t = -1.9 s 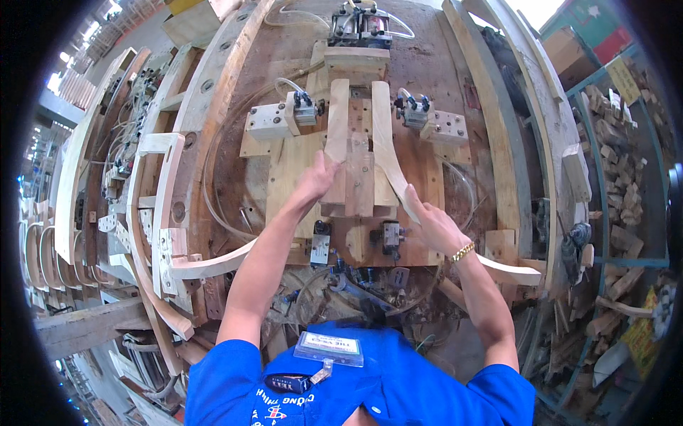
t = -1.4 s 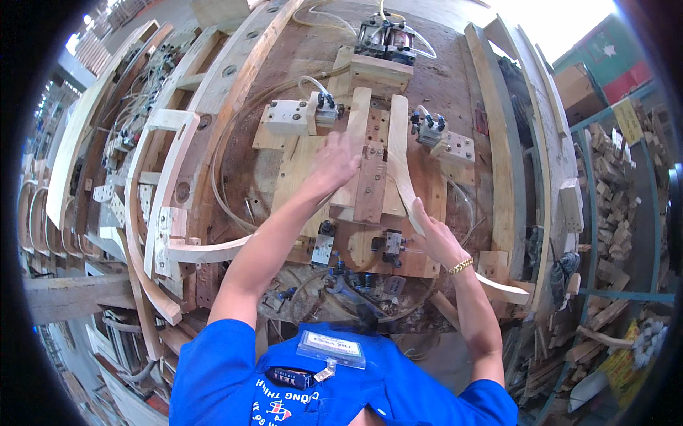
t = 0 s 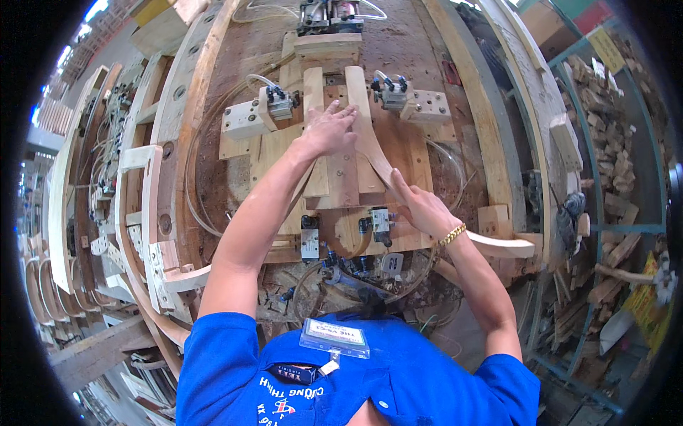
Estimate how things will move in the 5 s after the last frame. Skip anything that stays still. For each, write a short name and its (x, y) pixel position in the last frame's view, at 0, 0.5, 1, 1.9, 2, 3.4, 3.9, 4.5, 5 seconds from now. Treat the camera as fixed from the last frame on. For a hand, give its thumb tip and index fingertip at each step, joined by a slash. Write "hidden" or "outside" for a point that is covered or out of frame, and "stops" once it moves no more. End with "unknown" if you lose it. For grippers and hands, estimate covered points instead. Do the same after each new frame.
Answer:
curved pale wooden piece: (393, 183) (389, 182) (386, 181) (374, 185) (372, 183) (386, 184) (387, 192) (370, 187) (373, 182)
left hand: (354, 138)/(354, 111) (343, 143)/(345, 105) (339, 137)/(341, 101) (326, 139)/(329, 103) (325, 140)/(328, 103) (333, 135)/(342, 117) (356, 133)/(334, 97) stops
right hand: (407, 209)/(397, 169) (392, 198)/(389, 165) (387, 189)/(382, 165) (371, 182)/(368, 164) (368, 183)/(366, 165) (388, 193)/(384, 161) (371, 182)/(376, 155) (426, 245)/(432, 226) (446, 282)/(447, 273)

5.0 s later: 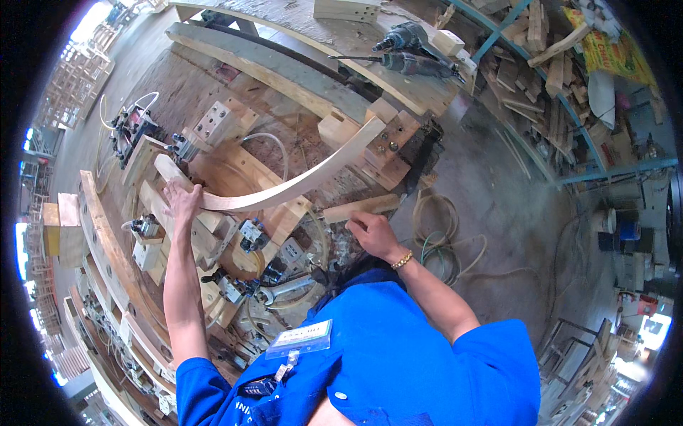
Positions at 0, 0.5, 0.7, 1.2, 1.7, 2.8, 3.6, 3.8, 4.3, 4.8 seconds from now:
right hand: (349, 223)/(347, 214) (354, 182)/(354, 153) (355, 183)/(356, 151) (368, 192)/(361, 176) (365, 202)/(359, 197) stops

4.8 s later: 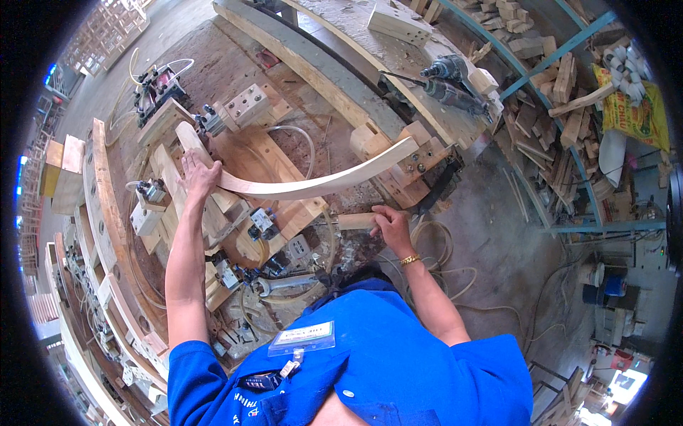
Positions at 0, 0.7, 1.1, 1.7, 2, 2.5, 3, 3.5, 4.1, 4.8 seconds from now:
curved pale wooden piece: (272, 191) (272, 190) (274, 190) (256, 205) (256, 205) (256, 205) (256, 205) (244, 189) stops
wooden-handled hammer: (364, 222) (363, 221) (364, 221) (323, 208) (373, 212) (376, 218) (338, 232) stops
right hand: (377, 216)/(372, 209) (377, 216)/(372, 209) (371, 211)/(366, 204) (323, 213)/(316, 204) (382, 225)/(374, 203) (376, 235)/(380, 214) (323, 214)/(318, 189) (269, 191)/(244, 163) (275, 202)/(250, 173) (271, 199)/(245, 170)

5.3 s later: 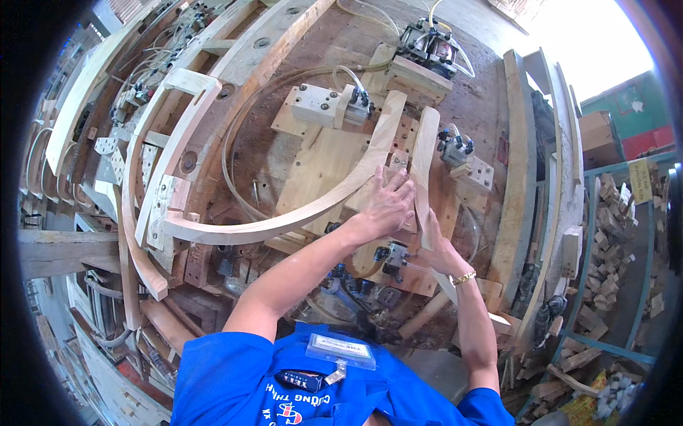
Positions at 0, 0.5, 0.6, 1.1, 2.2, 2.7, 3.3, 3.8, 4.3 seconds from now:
left hand: (410, 215)/(411, 190) (389, 242)/(395, 229) (379, 263)/(384, 253) (397, 285)/(400, 272) (367, 230)/(367, 212) (356, 200)/(330, 188) (357, 203)/(334, 194) (363, 215)/(339, 205) (362, 203)/(339, 191)
right hand: (423, 252)/(434, 208) (420, 252)/(432, 210) (418, 251)/(431, 210) (417, 250)/(429, 209) (416, 250)/(432, 207) (415, 249)/(434, 207) (439, 160)/(445, 142) (382, 82)/(380, 76) (453, 162)/(451, 148)

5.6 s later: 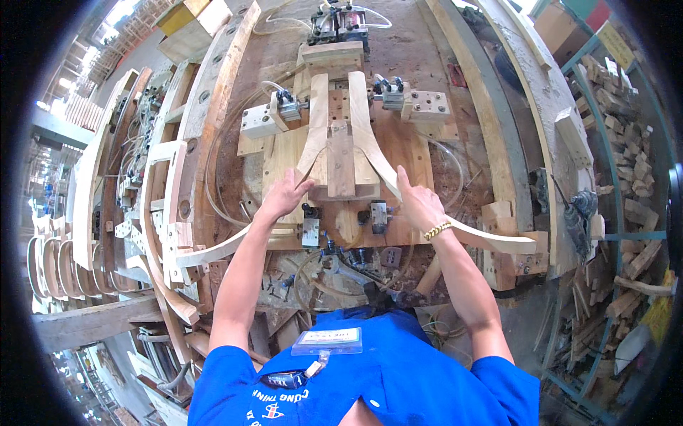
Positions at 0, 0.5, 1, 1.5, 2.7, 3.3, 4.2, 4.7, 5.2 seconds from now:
curved pale wooden piece: (397, 190) (396, 192) (395, 191) (397, 189) (417, 204) stops
dark metal plate with tube socket: (236, 277) (236, 277) (236, 277) (236, 277) (236, 277) (236, 277) (316, 303) (553, 302) (573, 253)
left hand: (312, 181)/(293, 175) (359, 167)/(351, 139) (358, 167)/(351, 138) (350, 162)/(348, 142) (347, 266)/(348, 258) (307, 298)/(306, 294) (311, 314)/(312, 296) (489, 284)/(493, 260) (517, 263)/(518, 238)
right hand: (411, 201)/(404, 167) (407, 205)/(405, 171) (400, 208)/(402, 170) (391, 203)/(388, 167) (434, 247)/(436, 234) (376, 273)/(376, 268) (343, 276)/(352, 249) (544, 309)/(553, 291) (569, 264)/(573, 249)

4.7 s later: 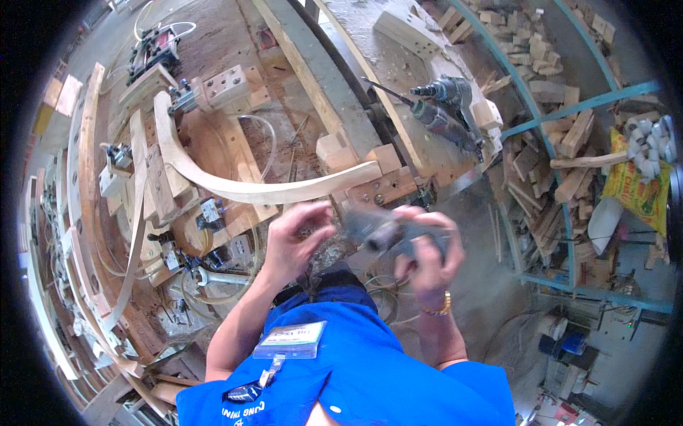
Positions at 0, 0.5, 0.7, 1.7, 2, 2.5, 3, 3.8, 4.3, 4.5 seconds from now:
dark metal plate with tube socket: (393, 233) (416, 152) (406, 153) (150, 319) (153, 309) (158, 322) stops
left hand: (331, 235)/(325, 207) (373, 195)/(362, 167) (375, 199)/(364, 172) (155, 321)/(156, 322) (155, 310)/(157, 308) (245, 370)/(240, 369) (301, 424)/(299, 423) outside outside outside
right hand: (414, 240)/(413, 213) (437, 169)/(433, 148) (437, 174)/(430, 152) (293, 321)/(267, 303) (307, 338)/(291, 322) (263, 307)/(251, 310) (290, 380)/(281, 381) (305, 405)/(296, 406) (309, 392)/(299, 387) (294, 388)/(275, 376)

